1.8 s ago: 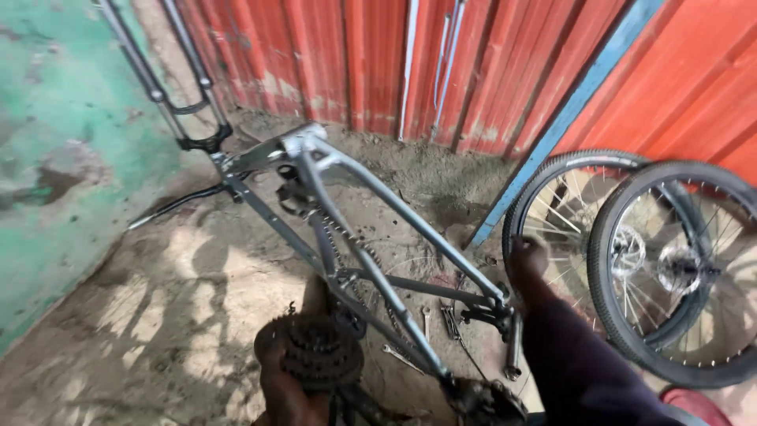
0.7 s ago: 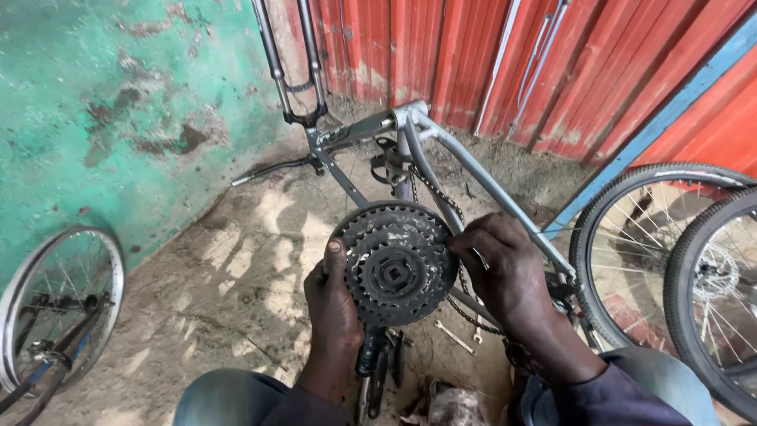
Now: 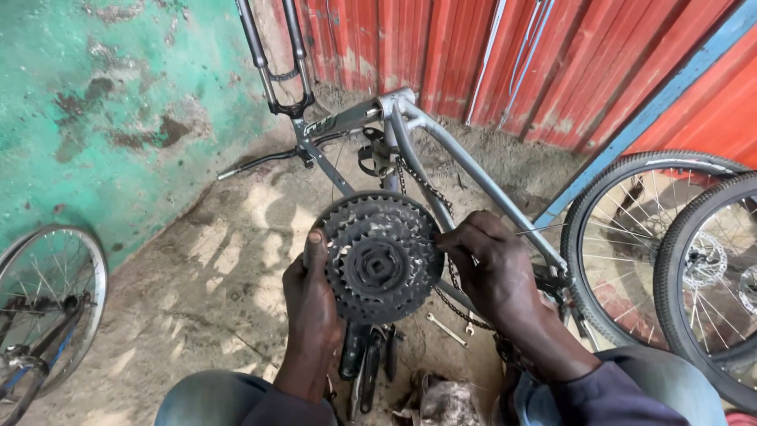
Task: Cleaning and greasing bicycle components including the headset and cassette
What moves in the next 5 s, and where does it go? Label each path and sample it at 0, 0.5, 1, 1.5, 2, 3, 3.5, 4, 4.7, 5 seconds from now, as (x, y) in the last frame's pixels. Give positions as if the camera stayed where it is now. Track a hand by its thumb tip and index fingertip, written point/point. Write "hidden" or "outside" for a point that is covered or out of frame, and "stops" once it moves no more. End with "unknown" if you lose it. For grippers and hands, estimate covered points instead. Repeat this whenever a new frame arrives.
black triple-chainring crankset: (377, 259) (385, 261) (383, 261) (371, 247) (369, 240) (386, 223) (390, 200) (386, 200) (380, 193) (379, 195)
thin metal spoke: (511, 233) (518, 237) hidden hidden hidden (519, 181) (531, 199) (532, 205) (533, 214) (533, 218)
left hand: (315, 226)/(338, 237) (324, 226)/(347, 243) (329, 222)/(351, 239) (284, 235)/(322, 222) (266, 264)/(326, 227) (387, 263)/(386, 240) (386, 235)/(390, 224) (389, 236)/(392, 224) (390, 236)/(394, 222) (385, 232)/(389, 212)
right hand: (444, 244)/(439, 248) (444, 247)/(442, 253) (441, 249)/(441, 257) (430, 262)/(429, 254) (414, 266)/(408, 262) (440, 211)/(439, 203) (453, 214)/(451, 210) (448, 212)/(445, 214) (449, 223)/(446, 228) (471, 214)/(472, 214)

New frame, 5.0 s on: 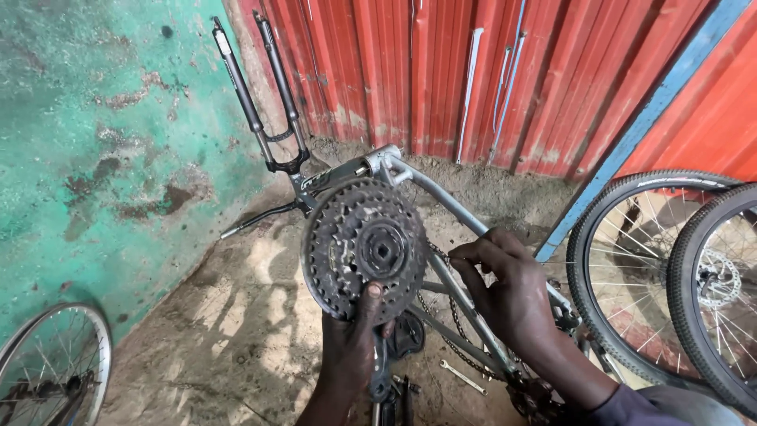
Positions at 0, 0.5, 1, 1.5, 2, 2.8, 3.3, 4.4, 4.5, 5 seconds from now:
black triple-chainring crankset: (368, 251) (407, 279) (411, 281) (406, 282) (402, 277) (388, 260) (390, 259) (380, 247) (380, 253) (380, 256)
thin metal spoke: (520, 260) (538, 244) (526, 233) (510, 225) (509, 217) (514, 245) (512, 243) (515, 255) (521, 250) (519, 245)
left hand: (376, 287)/(380, 265) (409, 310)/(415, 301) (411, 309)/(411, 293) (415, 318)/(414, 308) (403, 320)/(387, 287) (396, 295)/(398, 282) (402, 294)/(400, 283) (391, 291)/(388, 274) (390, 291)/(392, 282) (377, 286)/(381, 266)
right hand: (460, 261)/(461, 261) (448, 249)/(453, 247) (445, 259)/(449, 254) (441, 255)/(440, 263) (430, 257)/(439, 259) (435, 245)/(433, 245) (429, 250)/(428, 249) (440, 246)/(436, 260) (440, 251)/(435, 259) (436, 258)/(427, 265)

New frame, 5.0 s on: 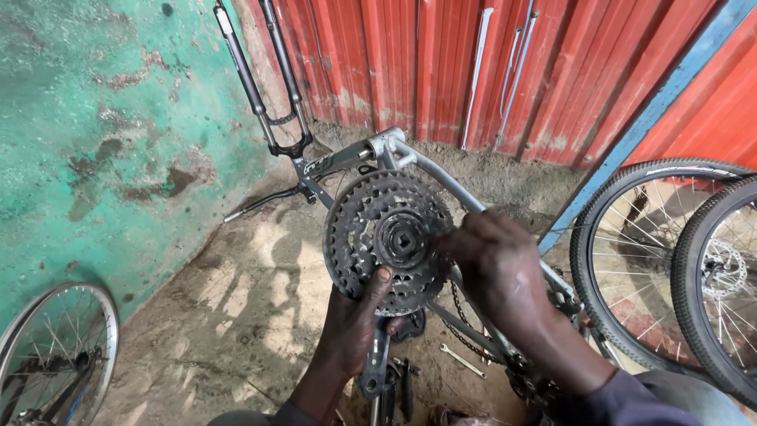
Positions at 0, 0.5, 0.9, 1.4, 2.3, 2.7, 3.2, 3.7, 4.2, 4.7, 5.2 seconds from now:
black triple-chainring crankset: (389, 243) (392, 242) (391, 244) (393, 244) (399, 250) (391, 249) (413, 254) stops
thin metal spoke: (532, 233) (526, 250) hidden hidden (537, 268) (546, 268) (545, 262) (547, 266) (543, 265) (545, 260) (545, 280)
left hand: (386, 273)/(390, 253) (399, 280)/(407, 275) (410, 281)/(420, 300) (411, 284)/(412, 279) (393, 285)/(412, 298) (386, 286)/(400, 264) (413, 297)/(420, 272) (402, 288)/(418, 282) (404, 287)/(415, 270) (407, 289)/(418, 278) (405, 286)/(419, 279)
right hand: (446, 245)/(437, 252) (452, 245)/(445, 243) (445, 253)/(436, 251) (446, 246)/(438, 243) (454, 250)/(447, 246) (463, 250)/(455, 252) (456, 252)/(449, 249) (455, 245)/(451, 238) (456, 251)/(451, 243) (458, 247)/(457, 250) (456, 256)/(453, 252)

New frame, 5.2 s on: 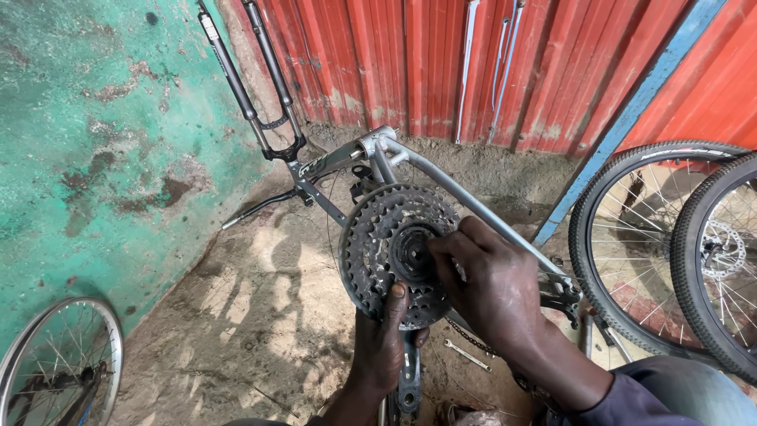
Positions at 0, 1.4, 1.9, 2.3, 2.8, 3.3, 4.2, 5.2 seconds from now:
black triple-chainring crankset: (400, 256) (403, 260) (389, 252) (388, 252) (381, 244) (373, 246) (390, 248) (387, 245)
thin metal spoke: (535, 273) (537, 245) (533, 255) (532, 257) hidden hidden (529, 259) (527, 252)
left hand: (396, 287)/(410, 278) (404, 289)/(419, 282) (393, 287)/(400, 279) (396, 290)/(401, 282) (390, 286)/(380, 262) (383, 288)/(380, 260) (404, 290)/(395, 264) (402, 290)/(394, 261)
right hand: (444, 253)/(441, 249) (453, 243)/(448, 249) (453, 259)/(448, 263) (455, 257)/(443, 259) (437, 275)/(427, 274) (420, 276)/(415, 283) (438, 255)/(432, 258) (442, 249)/(430, 252)

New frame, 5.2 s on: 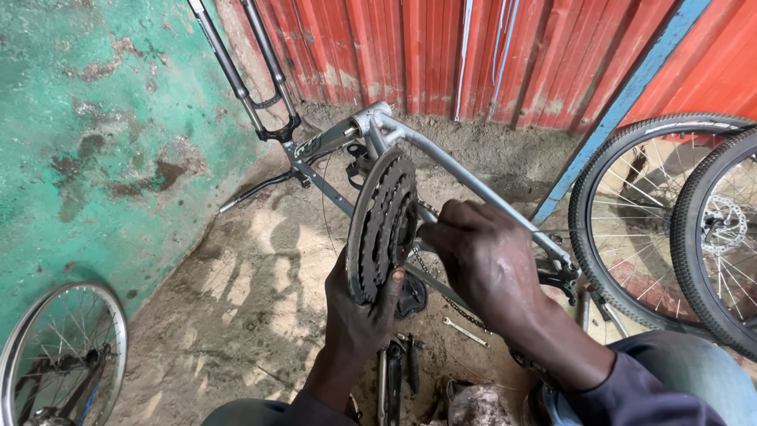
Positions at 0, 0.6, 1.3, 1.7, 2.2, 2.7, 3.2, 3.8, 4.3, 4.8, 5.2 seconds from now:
thin metal spoke: (526, 232) (513, 211) (522, 203) (519, 210) (515, 210) (513, 213) (513, 215) (511, 216) (520, 205) (510, 228) (529, 206)
left hand: (399, 271)/(390, 242) (405, 271)/(396, 248) (407, 261)/(398, 232) (411, 271)/(403, 254) (410, 269)/(400, 249) (406, 270)/(398, 249) (407, 271)/(396, 253) (404, 270)/(394, 249) (378, 262)/(387, 248) (363, 260)/(388, 247) (376, 268)/(388, 248)
right hand: (439, 230)/(427, 233) (434, 233)/(427, 234) (430, 225)/(438, 226) (436, 234)/(439, 238) (437, 233)/(439, 236) (438, 233)/(437, 240) (436, 240)/(435, 239) (436, 235)/(434, 237) (436, 225)/(439, 226) (423, 245)/(426, 246) (444, 220)/(447, 220)

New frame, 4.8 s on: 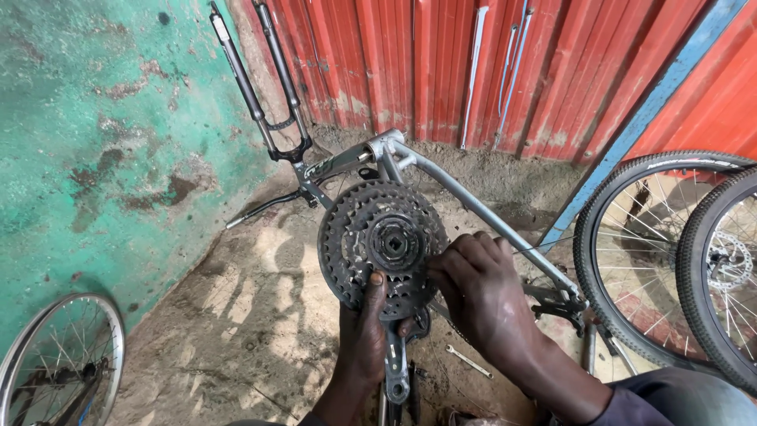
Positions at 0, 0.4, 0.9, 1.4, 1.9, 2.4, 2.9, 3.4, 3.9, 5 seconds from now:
black triple-chainring crankset: (383, 248) (396, 250) (405, 255) (396, 245) (404, 249) (409, 251) stops
thin metal spoke: (518, 251) (537, 231) (529, 238) (521, 245) (532, 237) (535, 243) (535, 245) (529, 250) (548, 241) (548, 247)
left hand: (375, 274)/(399, 263) (387, 283)/(397, 264) (408, 288)/(416, 275) (403, 281)/(406, 283) (412, 288)/(411, 285) (418, 292)/(415, 292) (420, 294)/(415, 300) (418, 291)/(413, 287) (408, 288)/(415, 285) (417, 297)/(422, 301)
right hand: (434, 263)/(437, 265) (454, 240)/(457, 240) (448, 241)/(448, 243) (440, 261)/(438, 257) (445, 250)/(446, 247) (448, 258)/(446, 250) (445, 258)/(445, 251) (443, 277)/(444, 268) (457, 258)/(460, 253) (459, 256)/(463, 253)

